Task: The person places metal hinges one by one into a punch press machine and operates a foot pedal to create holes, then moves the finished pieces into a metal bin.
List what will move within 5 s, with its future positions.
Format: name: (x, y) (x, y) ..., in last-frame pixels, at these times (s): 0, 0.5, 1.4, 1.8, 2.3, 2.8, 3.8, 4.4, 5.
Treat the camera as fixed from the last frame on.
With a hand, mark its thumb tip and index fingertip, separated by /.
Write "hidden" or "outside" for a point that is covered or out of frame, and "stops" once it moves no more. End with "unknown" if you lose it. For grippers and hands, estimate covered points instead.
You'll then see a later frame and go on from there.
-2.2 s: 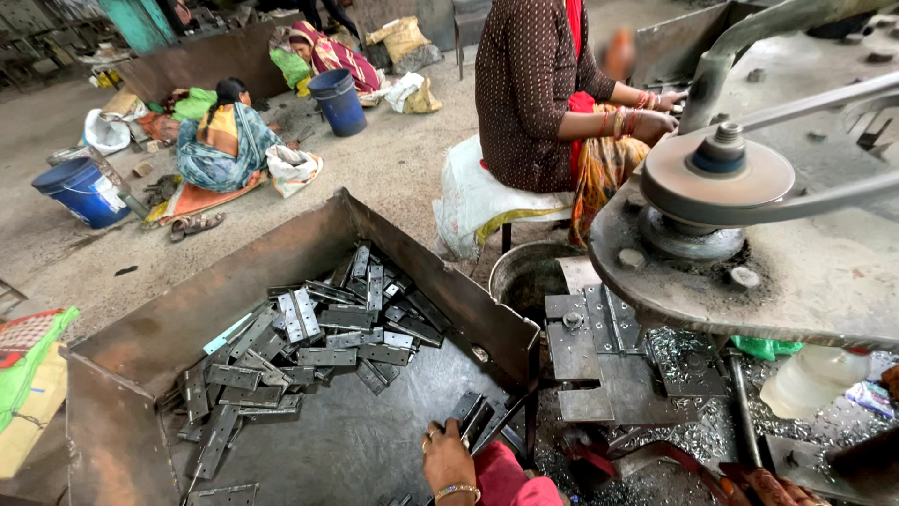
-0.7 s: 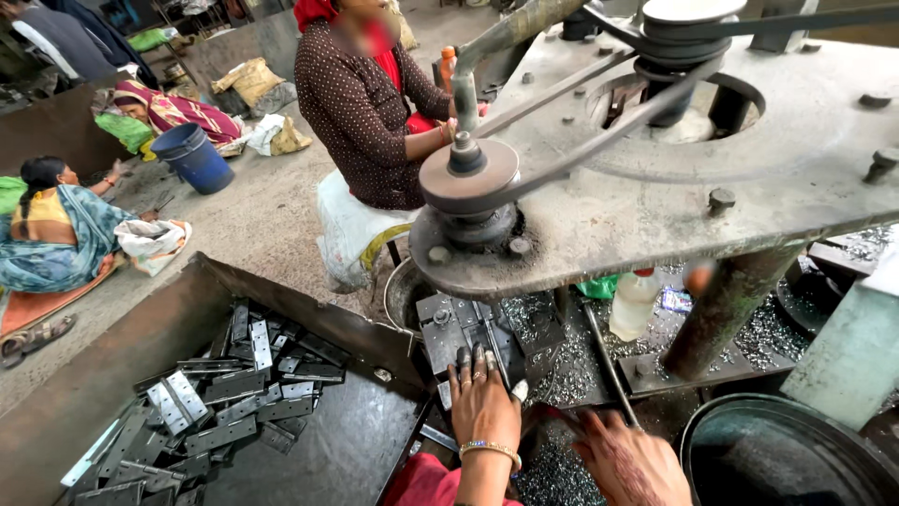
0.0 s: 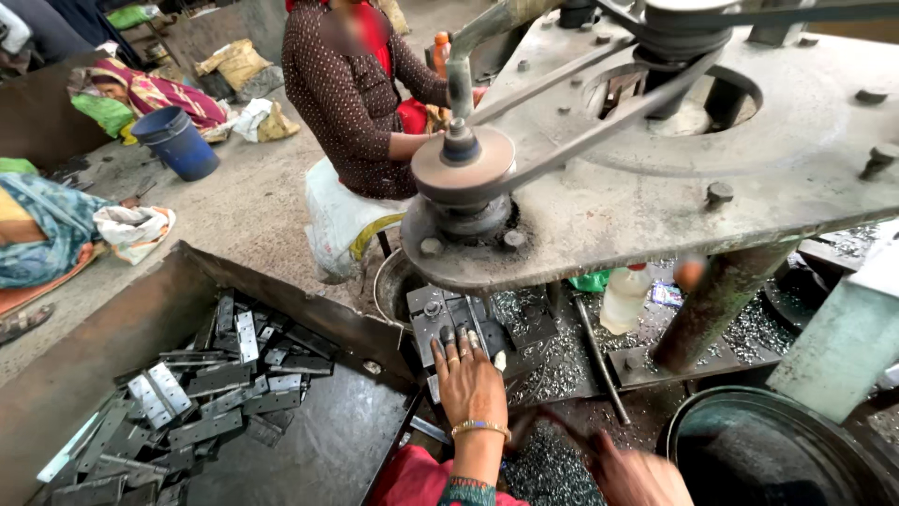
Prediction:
red bent lever handle: (556, 419) (545, 408) (559, 414) (550, 401) (557, 405) (549, 402) (558, 436) stops
dark steel hinge: (469, 326) (474, 320) (466, 294) (469, 307) hidden hidden hidden hidden hidden
dark steel hinge: (497, 343) (497, 343) (497, 343) (512, 354) (509, 329) (482, 327) (475, 338) (476, 324) (470, 323)
left hand: (492, 358)/(470, 343) (484, 349)/(471, 330) (475, 324)/(464, 300) (529, 406)/(497, 376) (504, 346)/(496, 328) (489, 363)/(483, 349) (500, 395)/(476, 353) (493, 361)/(477, 335) (482, 353)/(470, 329)
right hand: (592, 461)/(599, 427) (584, 450)/(588, 427) (600, 471)/(603, 429) (565, 430)/(568, 402) (574, 436)/(577, 413) (568, 435)/(579, 425) (604, 486)/(609, 453) (605, 475)/(612, 443) (596, 479)/(600, 443)

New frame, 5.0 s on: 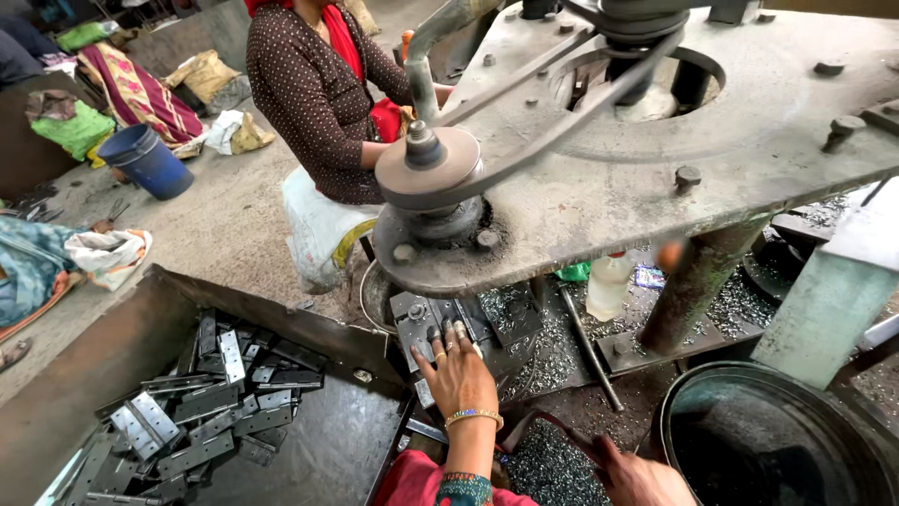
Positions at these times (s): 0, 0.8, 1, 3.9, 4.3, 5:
red bent lever handle: (551, 420) (546, 402) (544, 403) (552, 375) (531, 386) (547, 395)
dark steel hinge: (455, 319) (445, 301) (451, 306) (467, 282) (467, 282) hidden
dark steel hinge: hidden hidden hidden (292, 425) (332, 458) (468, 340)
dark steel hinge: hidden hidden hidden hidden (339, 461) (495, 348)
left hand: (468, 349)/(455, 325) (458, 336)/(448, 315) (464, 338)/(454, 323) (319, 437)/(296, 443) (327, 483)/(322, 490) (485, 372)/(466, 339)
right hand: (589, 463)/(591, 427) (587, 452)/(593, 418) (585, 452)/(585, 409) (576, 392)/(579, 366) (562, 418)/(567, 386) (567, 427)/(572, 404)

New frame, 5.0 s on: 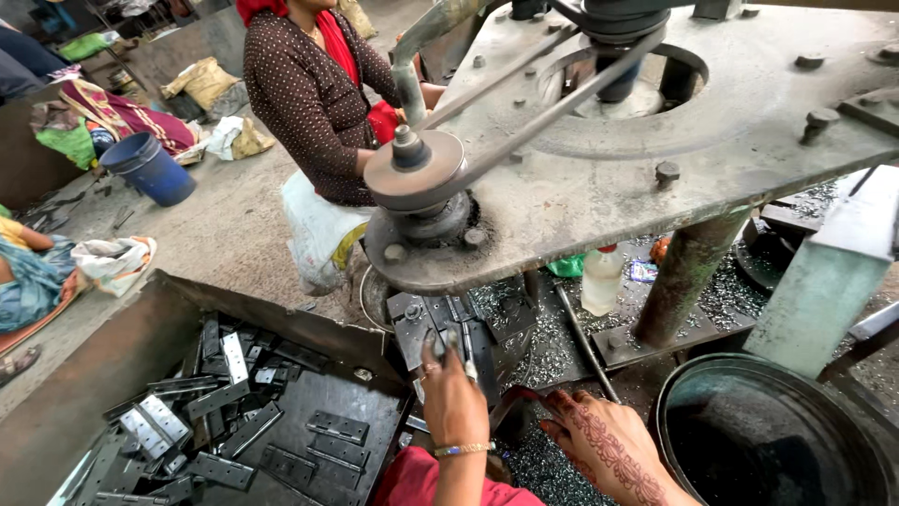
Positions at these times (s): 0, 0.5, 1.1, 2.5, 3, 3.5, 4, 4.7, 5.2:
red bent lever handle: (527, 395) (524, 400) (541, 423) (529, 398) (523, 396) (535, 409) (542, 408) (528, 395) (515, 387)
dark steel hinge: (449, 344) (445, 334) (443, 334) (444, 326) (447, 322) (442, 320) (437, 303) hidden hidden
dark steel hinge: (475, 351) (466, 345) (466, 345) (466, 345) (466, 345) (466, 345) (466, 345) (474, 307) (451, 342)
left hand: (468, 376)/(448, 344) (494, 378)/(453, 349) (479, 378)/(448, 350) (460, 363)/(448, 347) (459, 350)/(448, 331) (449, 347)/(444, 321) (440, 326)/(433, 309) (477, 329)/(475, 318) (484, 381)/(450, 354)
right hand: (547, 427)/(552, 404) (561, 446)/(566, 416) (586, 466)/(578, 422) (573, 444)/(566, 402) (569, 442)/(566, 420) (579, 452)/(584, 441) (579, 452)/(581, 421) (545, 424)/(559, 414) (539, 417)/(549, 405)

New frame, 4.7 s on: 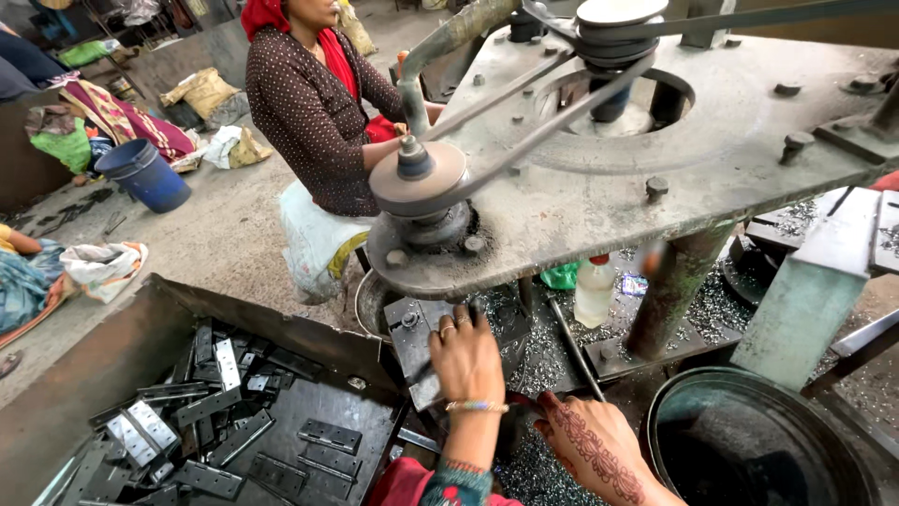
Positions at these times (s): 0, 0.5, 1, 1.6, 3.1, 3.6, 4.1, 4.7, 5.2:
red bent lever handle: (524, 401) (511, 393) (515, 398) (521, 404) (530, 413) (527, 409) (527, 411) (524, 399) (534, 422)
dark steel hinge: (475, 312) (452, 348) (450, 335) (451, 336) (446, 330) (446, 334) (456, 335) (449, 319) (436, 315)
left hand: (475, 336)/(474, 324) (481, 387)/(448, 360) (482, 378)/(452, 353) (466, 369)/(454, 356) (465, 369)/(448, 355) (462, 375)/(450, 361) (466, 365)/(457, 349) (459, 356)/(449, 337) (445, 351)/(433, 324)
right hand: (540, 430)/(553, 421) (534, 423)/(544, 411) (554, 440)/(558, 419) (549, 441)/(563, 427) (567, 455)/(564, 410) (566, 454)/(568, 421) (570, 455)/(571, 434) (563, 444)/(565, 417) (576, 477)/(581, 442)

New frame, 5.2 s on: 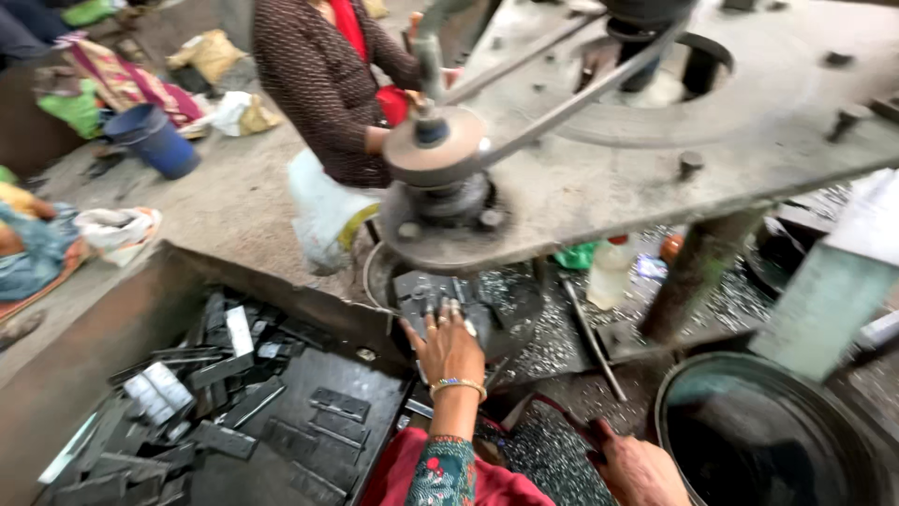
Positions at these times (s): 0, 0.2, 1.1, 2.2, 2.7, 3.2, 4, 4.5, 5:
red bent lever handle: (551, 403) (538, 393) (562, 386) (539, 382) (535, 381) (542, 387) (548, 390) (545, 392) (533, 377)
dark steel hinge: hidden hidden (279, 428) (304, 427) (430, 366) (471, 323) (462, 305) (454, 304) (462, 308)
dark steel hinge: hidden hidden hidden (308, 430) (438, 363) (490, 322) stops
left hand: (462, 330)/(451, 302) (436, 364)/(420, 339) (311, 427)/(277, 427) (306, 449)/(285, 465) (442, 400)/(436, 390) (505, 370)/(476, 336) (482, 362)/(462, 337) (470, 340)/(456, 325) (476, 343)/(463, 331)
right hand: (592, 459)/(599, 425) (583, 439)/(585, 407) (611, 416)/(605, 393) (583, 423)/(585, 384) (565, 421)/(571, 394) (568, 431)/(572, 396) (593, 450)/(586, 397) (580, 432)/(576, 388) (573, 418)/(577, 396)

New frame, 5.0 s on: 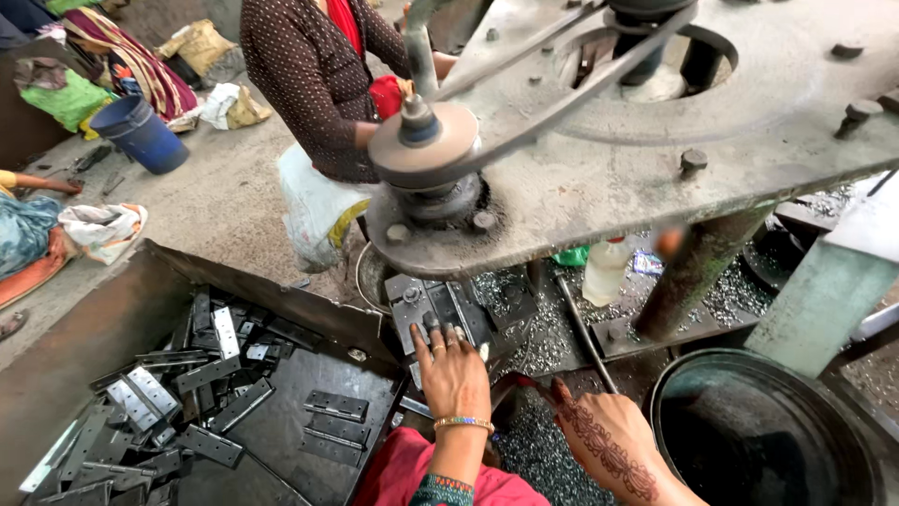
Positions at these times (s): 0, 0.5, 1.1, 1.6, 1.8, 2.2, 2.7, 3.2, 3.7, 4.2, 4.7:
red bent lever handle: (525, 381) (533, 390) (523, 383) (527, 381) (552, 403) (538, 391) (534, 388) (535, 391) (541, 395) (533, 382) (545, 394)
dark steel hinge: (452, 312) (453, 312) (449, 306) (446, 296) (445, 293) (446, 291) hidden hidden hidden hidden hidden
dark steel hinge: (480, 326) (480, 326) (480, 326) (480, 326) (480, 326) (480, 326) (477, 330) (463, 339) (458, 314) (457, 311) (456, 305)
left hand: (467, 348)/(454, 335) (472, 356)/(459, 343) (462, 337)/(446, 315) (457, 326)/(448, 306) (453, 311)/(444, 298) (459, 316)/(442, 293) (480, 353)/(478, 332) (489, 360)/(454, 336) (488, 362)/(458, 333) (479, 351)/(458, 334) (468, 351)/(456, 340)
right hand: (566, 423)/(570, 400) (574, 439)/(581, 422) (564, 427)/(567, 400) (570, 428)/(572, 394) (585, 447)/(592, 417) (570, 443)/(577, 408) (558, 427)/(563, 401) (558, 433)/(560, 404) (575, 445)/(585, 423) (560, 433)/(572, 401) (581, 440)/(582, 407)

